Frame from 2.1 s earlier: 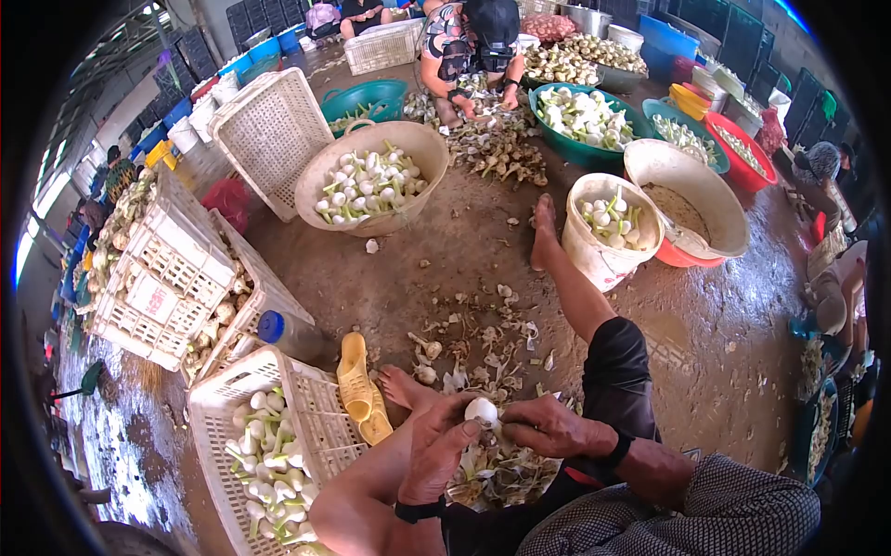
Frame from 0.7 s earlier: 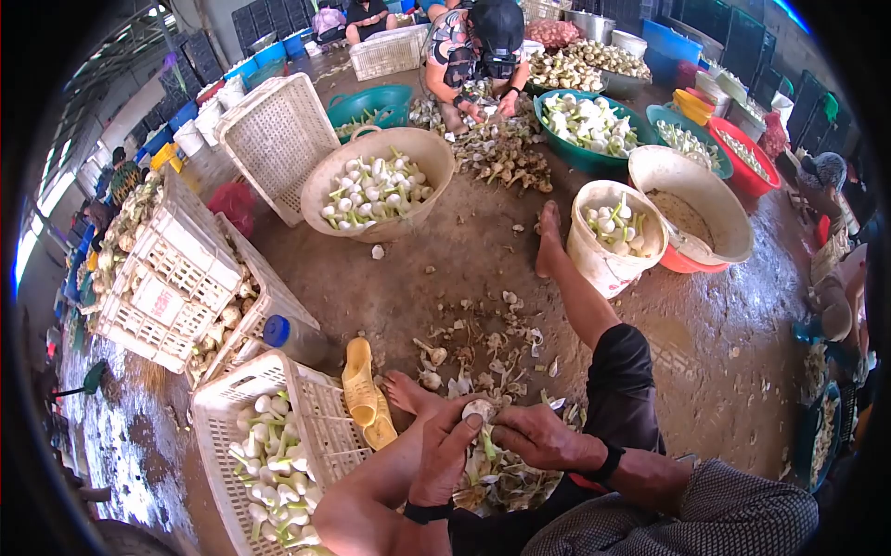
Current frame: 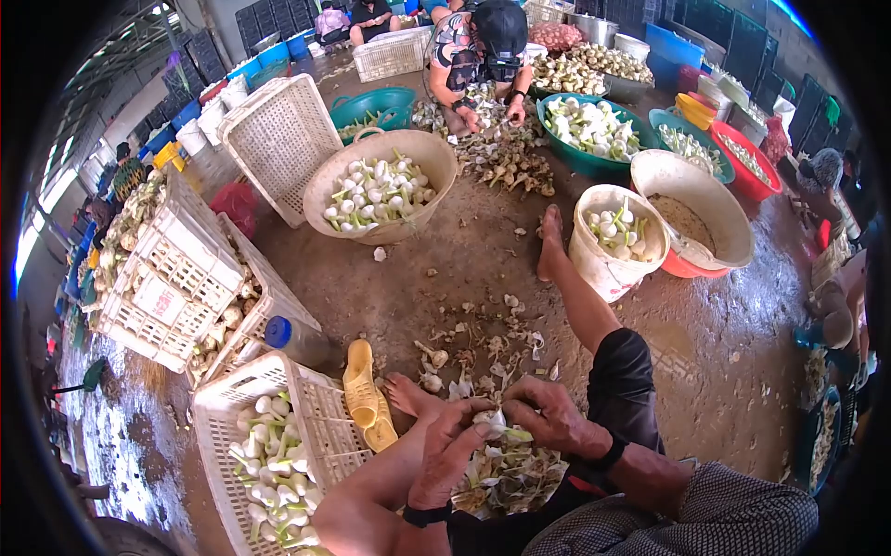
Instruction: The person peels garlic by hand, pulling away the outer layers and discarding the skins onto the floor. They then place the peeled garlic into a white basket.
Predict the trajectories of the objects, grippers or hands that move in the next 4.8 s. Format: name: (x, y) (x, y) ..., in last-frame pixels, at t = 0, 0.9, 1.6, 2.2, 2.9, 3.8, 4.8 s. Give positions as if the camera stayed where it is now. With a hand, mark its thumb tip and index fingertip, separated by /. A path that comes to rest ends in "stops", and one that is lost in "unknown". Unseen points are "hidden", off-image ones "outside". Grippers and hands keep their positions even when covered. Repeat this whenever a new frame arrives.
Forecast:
left hand: (486, 427)/(488, 406) (487, 426)/(487, 418) (495, 428)/(493, 416) (492, 427)/(493, 419) (489, 427)/(489, 415) (494, 449)/(495, 407) (497, 427)/(484, 396)
right hand: (508, 410)/(509, 404) (501, 415)/(499, 404) (505, 420)/(502, 415) (508, 414)/(507, 413) (496, 423)/(490, 417) (524, 365)/(514, 371) (513, 426)/(499, 442)

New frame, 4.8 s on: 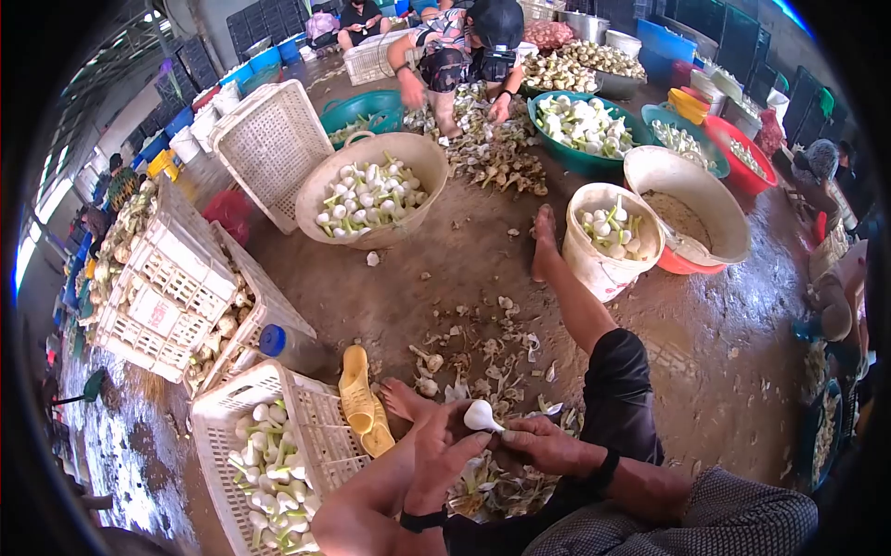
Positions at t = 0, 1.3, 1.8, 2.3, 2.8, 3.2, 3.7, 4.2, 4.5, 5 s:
garlic bulb: (434, 363) (434, 363) (419, 356) (426, 380) (484, 419) (487, 434) (482, 433) (487, 436) stops
left hand: (489, 434)/(476, 403) (495, 442)/(489, 421) (481, 439)/(478, 418) (468, 427)/(452, 405) (494, 436)/(474, 404) (493, 443)/(477, 411) (489, 441)/(475, 413) (496, 446)/(482, 416) stops
right hand: (505, 432)/(493, 448) (482, 400)/(488, 409) (434, 369)/(430, 360) (438, 387)/(438, 384) (513, 406)/(497, 412) (505, 429)/(505, 437) (499, 427)/(499, 426) stops

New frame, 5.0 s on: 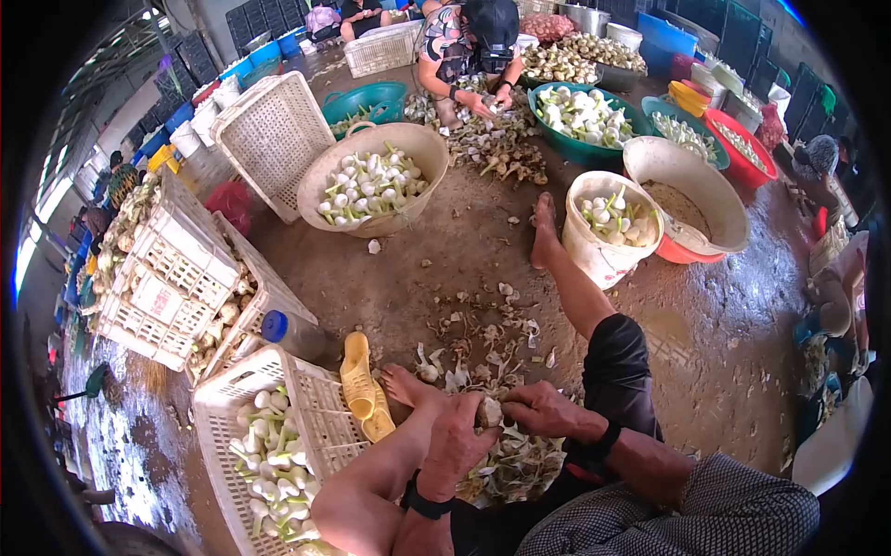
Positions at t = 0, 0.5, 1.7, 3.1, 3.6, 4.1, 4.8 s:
garlic bulb: (489, 413) (489, 411) (480, 403) (473, 400) (475, 387) (481, 387) (483, 387)
left hand: (497, 429)/(482, 398) (500, 426)/(484, 394) (474, 422)/(475, 385) (452, 405)/(471, 386) (473, 402)/(479, 392) (481, 413)/(481, 419) (484, 424)/(486, 413)
right hand: (505, 407)/(504, 411) (504, 407)/(508, 408) (500, 418)/(500, 424) (496, 436)/(504, 443) (493, 422)/(494, 419) (500, 415)/(500, 417) (500, 411)/(502, 423)

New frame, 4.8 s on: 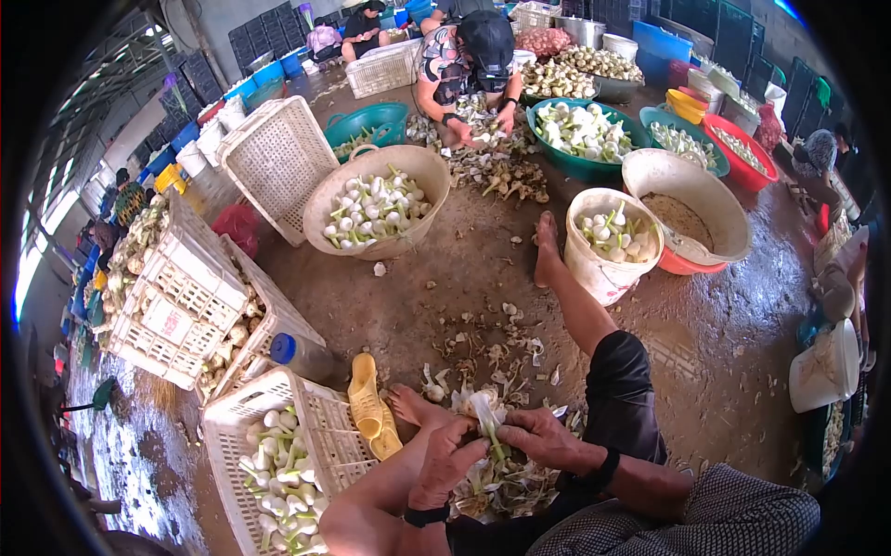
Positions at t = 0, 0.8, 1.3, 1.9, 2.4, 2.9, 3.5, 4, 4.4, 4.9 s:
garlic bulb: (482, 409) (490, 408) (487, 410) (504, 417) (494, 409) (492, 414) (526, 387) (521, 400) (544, 382) hidden
left hand: (486, 443)/(488, 433) (490, 440)/(488, 428) (491, 439)/(485, 430) (489, 450)/(493, 441) (487, 442)/(492, 432) (490, 443)/(498, 434) (506, 464)/(503, 457) (525, 473)/(522, 458) (520, 466)/(514, 451) (511, 457)/(505, 444)
right hand: (500, 430)/(503, 442) (504, 440)/(500, 436) (503, 439)/(505, 432) (515, 422)/(521, 418) (511, 422)/(509, 399) (497, 444)/(491, 420) (540, 358)/(535, 379) (541, 368)/(534, 384) (567, 356)/(559, 368) (592, 344)/(582, 352)

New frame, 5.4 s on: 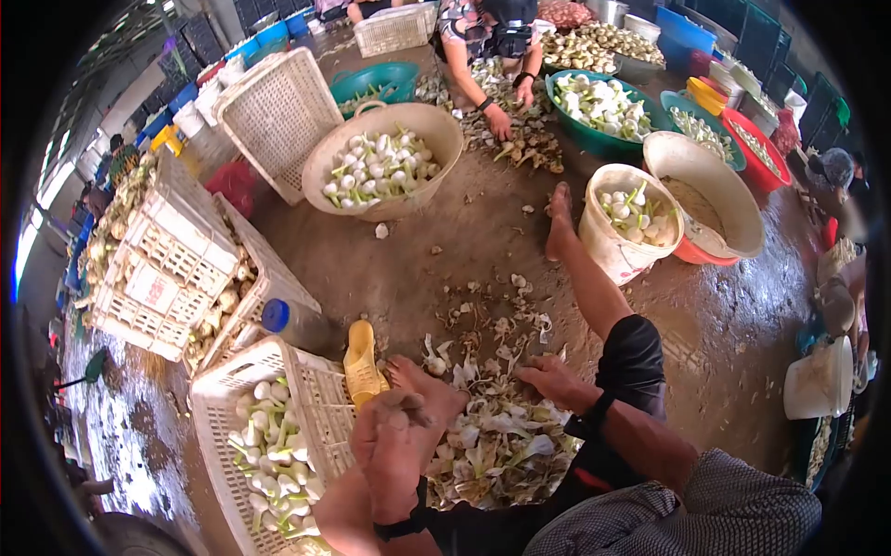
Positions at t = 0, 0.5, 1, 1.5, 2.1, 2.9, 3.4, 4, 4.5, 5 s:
garlic bulb: (436, 364) (429, 360) (458, 374) (515, 414) (504, 412) (494, 406) (463, 402) (476, 404) (483, 405) (486, 408)
left hand: (395, 414)/(406, 396) (378, 416)/(385, 397) (424, 408)/(423, 392) (520, 436)/(512, 397) (507, 433)/(493, 402) (503, 421)/(482, 401) (487, 417)/(467, 389) (481, 423)/(479, 389) (487, 425)/(484, 387) (486, 427)/(489, 390)
right hand: (518, 370)/(517, 382) (433, 365)/(428, 354) (471, 360)/(467, 361) (522, 400)/(509, 412) (528, 412)/(521, 417) (516, 405)/(510, 401) (526, 428)/(528, 427) (534, 405)/(530, 417) (530, 416)/(527, 426) (531, 413)/(523, 433)

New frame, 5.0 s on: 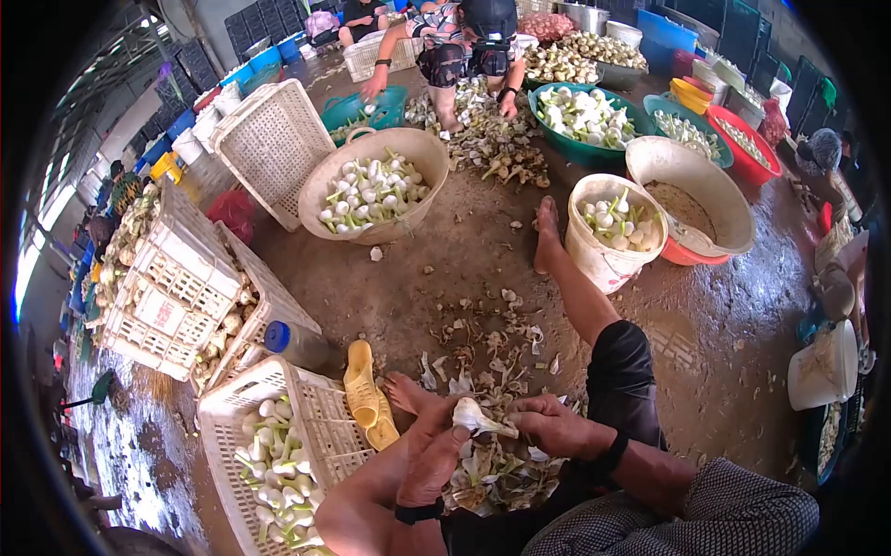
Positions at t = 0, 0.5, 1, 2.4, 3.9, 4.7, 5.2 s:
garlic bulb: (468, 414) (481, 419) (486, 423) (485, 420) (491, 421) (484, 415) (477, 409)
left hand: (466, 431)/(470, 398) (481, 435)/(480, 402) (492, 436)/(486, 410) (490, 434)/(485, 405) (494, 428)/(491, 408) (477, 421)/(483, 401) (475, 420)/(475, 395)
right hand: (510, 418)/(505, 437) (515, 405)/(509, 415) (506, 426)/(503, 419) (506, 428)/(502, 423) (509, 423)/(505, 421) (507, 427)/(505, 433) (506, 437)/(506, 438)

